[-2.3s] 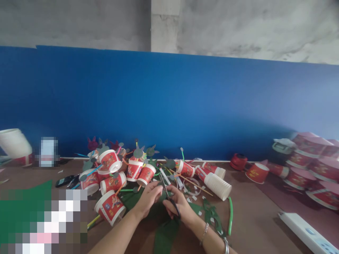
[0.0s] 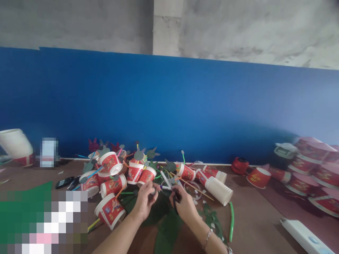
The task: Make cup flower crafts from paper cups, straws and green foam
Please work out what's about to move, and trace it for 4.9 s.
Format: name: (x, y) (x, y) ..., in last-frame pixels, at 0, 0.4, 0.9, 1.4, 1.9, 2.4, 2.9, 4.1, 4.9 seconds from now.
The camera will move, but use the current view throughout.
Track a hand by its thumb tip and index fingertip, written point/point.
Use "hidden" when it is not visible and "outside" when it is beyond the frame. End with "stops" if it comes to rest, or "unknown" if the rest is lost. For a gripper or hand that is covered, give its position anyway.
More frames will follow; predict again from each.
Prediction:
black-handled scissors: (174, 195) (172, 198) (173, 198) (185, 193) (169, 201) (168, 200) (169, 200) (177, 197) (179, 194)
dark green foam leaf piece: hidden hidden hidden (170, 185) (154, 179) (156, 182) (159, 185) (157, 191) (170, 191)
left hand: (156, 188)/(154, 190) (155, 186)/(154, 186) (150, 182)/(150, 186) (163, 187)/(162, 188) (156, 182)/(150, 195) (160, 185)/(151, 197) (163, 189)/(157, 200) (169, 190)/(168, 189) (169, 191)/(166, 197)
right hand: (171, 199)/(170, 191) (175, 207)/(169, 191) (177, 203)/(173, 194) (179, 188)/(183, 183) (162, 204)/(162, 202) (161, 205)/(163, 209) (161, 204)/(163, 208) (170, 194)/(171, 189) (170, 194)/(173, 190)

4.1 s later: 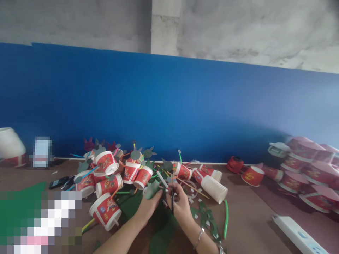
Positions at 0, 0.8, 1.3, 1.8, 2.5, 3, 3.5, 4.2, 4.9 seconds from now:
black-handled scissors: (173, 195) (175, 193) (165, 200) (166, 198) stops
dark green foam leaf piece: (153, 190) (166, 190) (159, 185) (160, 185) stops
left hand: (165, 189)/(164, 188) (165, 190)/(162, 196) (157, 187)/(158, 192) (161, 187)/(158, 195) (163, 188)/(160, 193) (162, 188)/(161, 192) (161, 187)/(158, 193) (161, 187)/(159, 197) (159, 187)/(156, 197)
right hand: (166, 193)/(167, 188) (166, 193)/(169, 188) (157, 207)/(159, 204) (158, 202)/(162, 206) (158, 201)/(162, 204) (159, 201)/(163, 196) (160, 199)/(164, 195) stops

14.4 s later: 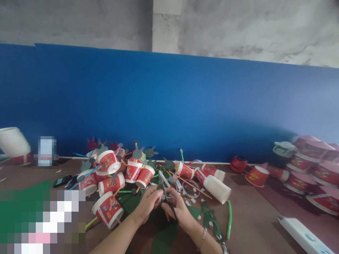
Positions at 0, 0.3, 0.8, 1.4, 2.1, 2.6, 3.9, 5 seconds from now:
black-handled scissors: (166, 198) (166, 199) (166, 198) (166, 199) (167, 199) (167, 200) (179, 191) (179, 192)
dark green foam leaf piece: (160, 188) (160, 190) (160, 188) (160, 190) (160, 192) (160, 193) (153, 191) (166, 191)
left hand: (164, 191)/(158, 198) (163, 191)/(155, 198) (164, 188)/(159, 195) (164, 190)/(159, 195) (161, 193)/(155, 197) (160, 195)/(153, 198) (154, 197)/(154, 187) (155, 193)/(155, 197)
right hand: (160, 205)/(163, 196) (160, 204)/(163, 196) (159, 205)/(163, 196) (160, 204)/(163, 195) (160, 207)/(163, 197) (162, 209)/(163, 198) (174, 188)/(175, 184) (171, 191)/(174, 186)

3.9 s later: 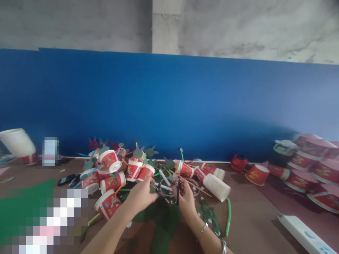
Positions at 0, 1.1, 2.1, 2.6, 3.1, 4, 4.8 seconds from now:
black-handled scissors: (179, 189) (179, 190) (168, 193) stops
dark green foam leaf piece: (153, 189) (166, 189) (158, 180) stops
left hand: (154, 195)/(154, 185) (155, 191)/(155, 195) (163, 185)/(162, 194) (161, 184)/(162, 188) (163, 187)/(163, 193) (162, 185)/(164, 185) (162, 183)/(161, 187)
right hand: (174, 187)/(175, 182) (171, 189)/(174, 184) (160, 198)/(162, 198) (160, 198)/(162, 197) (161, 196)/(164, 199) stops

